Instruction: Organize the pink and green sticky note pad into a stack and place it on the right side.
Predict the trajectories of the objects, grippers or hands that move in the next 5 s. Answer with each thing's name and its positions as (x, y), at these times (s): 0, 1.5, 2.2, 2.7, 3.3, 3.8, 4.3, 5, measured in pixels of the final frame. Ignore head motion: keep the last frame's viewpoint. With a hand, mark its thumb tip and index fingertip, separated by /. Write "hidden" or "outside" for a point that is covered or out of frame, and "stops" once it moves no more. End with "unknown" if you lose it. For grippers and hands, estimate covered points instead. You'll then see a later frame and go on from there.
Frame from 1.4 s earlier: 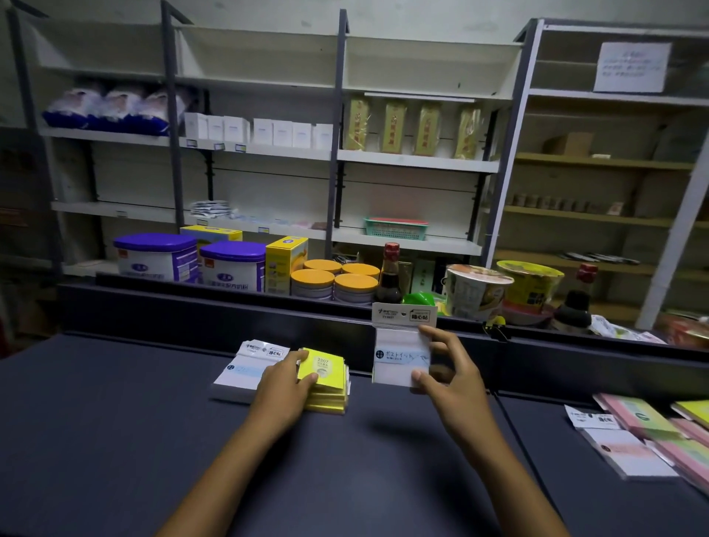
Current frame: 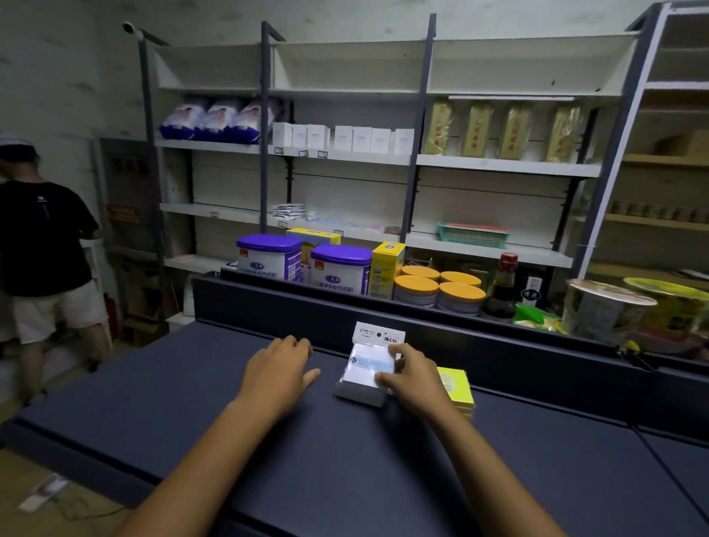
left hand: (321, 360)/(311, 343) outside outside outside outside outside outside outside
right hand: (378, 377)/(388, 350) outside outside outside outside outside outside outside

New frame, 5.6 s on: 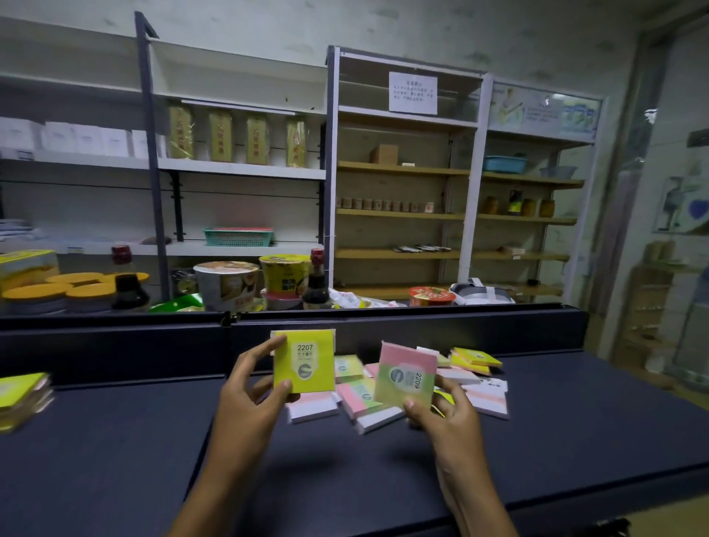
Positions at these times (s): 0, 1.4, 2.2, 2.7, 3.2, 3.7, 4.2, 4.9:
yellow sticky note pad: (305, 361) outside (11, 388) (22, 384) stops
pink and green sticky note pad: (405, 376) (51, 376) (60, 355) (82, 367) (87, 401) (90, 405) (97, 403) (108, 401)
left hand: (290, 381)/(287, 340) outside outside outside outside outside/(1, 364) (108, 393)/(123, 375) (320, 429)/(326, 408)
right hand: (405, 403)/(421, 379) (81, 370)/(87, 343) (81, 348)/(86, 327) (101, 356)/(104, 336) (107, 386)/(100, 382) (106, 393)/(114, 380) (212, 420)/(231, 394) (426, 469)/(439, 442)

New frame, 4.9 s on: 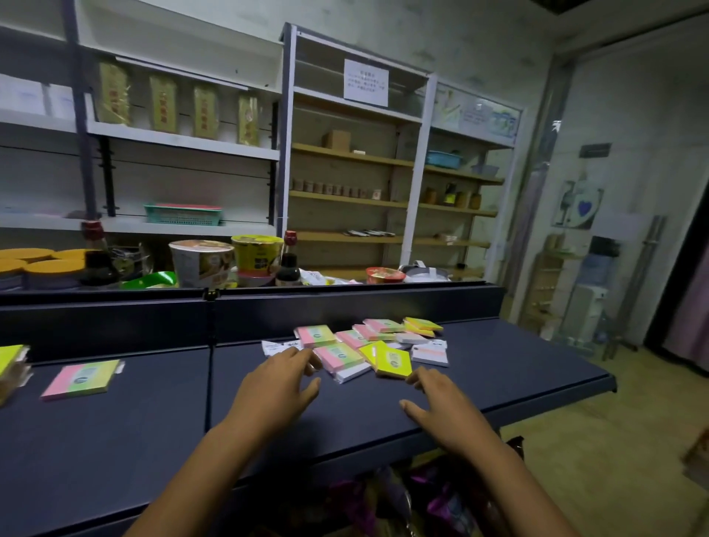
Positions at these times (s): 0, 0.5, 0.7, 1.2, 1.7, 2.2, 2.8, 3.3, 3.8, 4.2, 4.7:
pink and green sticky note pad: (383, 326) (383, 326) (383, 326) (386, 324) (391, 317) (359, 296) (362, 288) (358, 294) (316, 322) (222, 348) (98, 378)
pink and green sticky note pad: (371, 333) (371, 333) (371, 333) (371, 333) (371, 333) (372, 332) (376, 321) (399, 304) (384, 322) (324, 341) (227, 346)
left hand: (321, 373)/(323, 359) (354, 334)/(352, 324) (367, 327)/(364, 318) (388, 321)/(367, 315) (393, 323)/(382, 304) (355, 309)/(348, 283) (355, 303)/(346, 278) (352, 313)/(341, 285) (309, 350)/(297, 311) (218, 375)/(199, 330) (107, 414)/(72, 358)
right hand: (398, 397)/(405, 379) (410, 352)/(414, 344) (416, 341)/(418, 333) (417, 321)/(417, 315) (414, 312)/(414, 308) (387, 330)/(380, 314) (386, 335)/(379, 306) (401, 327)/(405, 291) (384, 346)/(393, 301) (326, 370)/(335, 315) (234, 378)/(238, 319)

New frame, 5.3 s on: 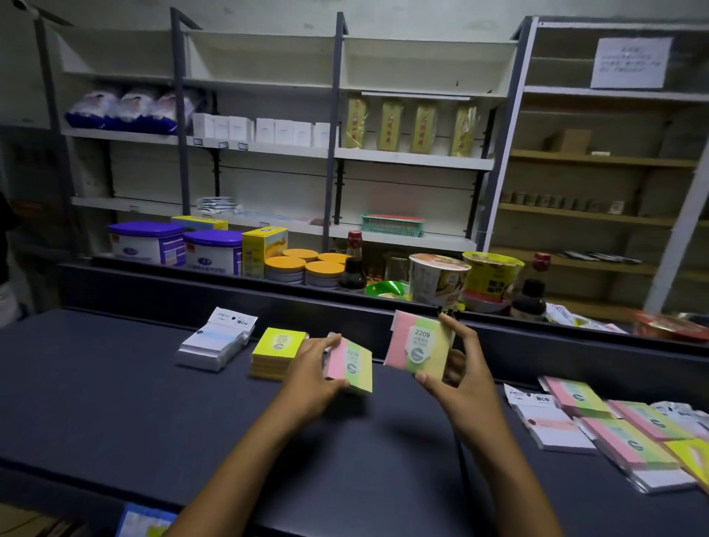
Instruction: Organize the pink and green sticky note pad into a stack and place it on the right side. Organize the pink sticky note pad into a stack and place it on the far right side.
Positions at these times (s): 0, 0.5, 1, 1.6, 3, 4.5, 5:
pink and green sticky note pad: (349, 364) (343, 366) (326, 366) (326, 366) hidden hidden hidden
pink and green sticky note pad: (419, 344) (400, 334) (373, 329) (347, 362) stops
left hand: (347, 385)/(339, 336) (335, 377)/(333, 364) (327, 334)/(326, 314) (297, 322)/(305, 316) (634, 472)/(618, 439) outside/(703, 441) outside
right hand: (416, 376)/(436, 320) (395, 359)/(411, 308) (366, 351)/(379, 304) (344, 366)/(342, 350) outside outside outside

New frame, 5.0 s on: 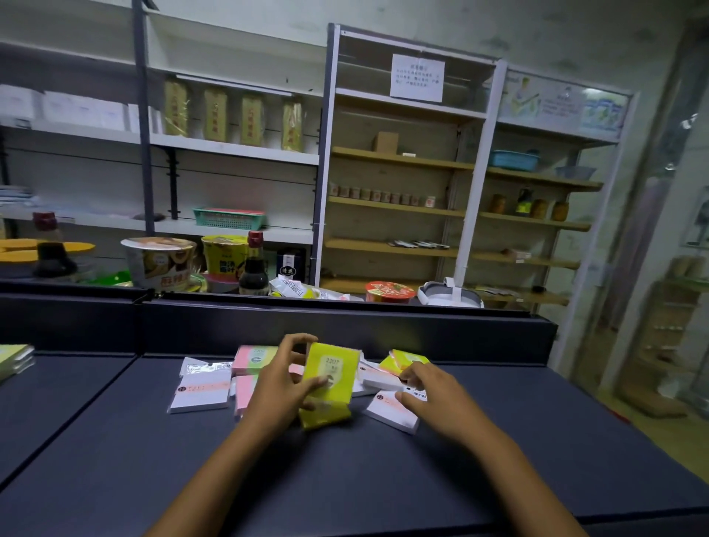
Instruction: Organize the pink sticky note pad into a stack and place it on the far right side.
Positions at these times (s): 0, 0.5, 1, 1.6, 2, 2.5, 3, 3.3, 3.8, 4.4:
yellow sticky note pad: (330, 373) (315, 354) (310, 351) (302, 349) (259, 351) (79, 344) outside outside outside outside
white and pink sticky note pack: (380, 378) (376, 375) (376, 376) (378, 358) (342, 359) (205, 358) (63, 347) outside outside outside
left hand: (329, 379)/(318, 344) (310, 363)/(296, 328) (304, 363)/(289, 326) (298, 364)/(278, 326) (249, 372)/(230, 324) (49, 368)/(26, 306) outside outside outside outside
right hand: (397, 389)/(400, 378) (389, 374)/(399, 376) (374, 377)/(397, 373) (391, 372)/(391, 367) (358, 379)/(352, 369) (221, 384)/(220, 365) (73, 373)/(86, 353) outside/(9, 353) outside outside

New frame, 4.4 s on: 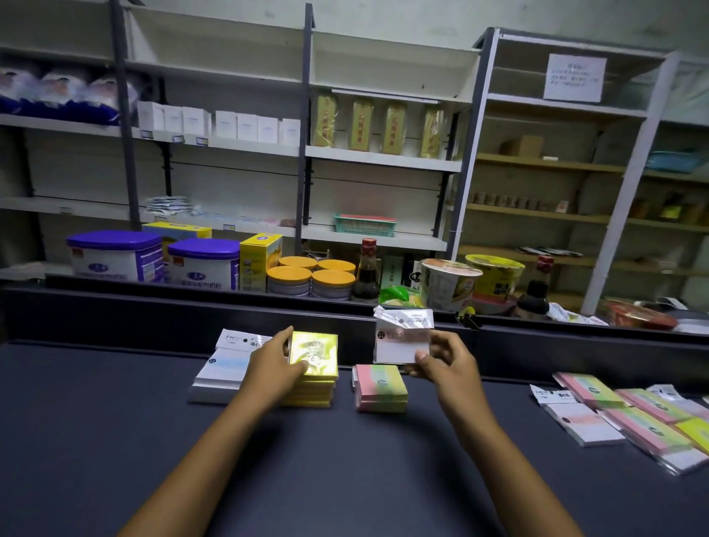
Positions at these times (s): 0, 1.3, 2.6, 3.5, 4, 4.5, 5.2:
yellow sticky note pad: (314, 354) (299, 353) stops
white and pink sticky note pack: (402, 337) (442, 384) (444, 394) stops
pink and green sticky note pad: (590, 389) (590, 389) (590, 389) (590, 389) (601, 389) (607, 372) (631, 332)
left hand: (306, 361)/(290, 324) (402, 364)/(395, 349) (629, 435)/(603, 409) (640, 404)/(618, 385) (604, 390)/(573, 374) (602, 383)/(603, 359) (627, 349)/(613, 325)
right hand: (421, 353)/(420, 337) (462, 387)/(459, 382) outside/(706, 436) outside (677, 394)/(673, 381) (677, 395)/(674, 384) (659, 407)/(666, 389)

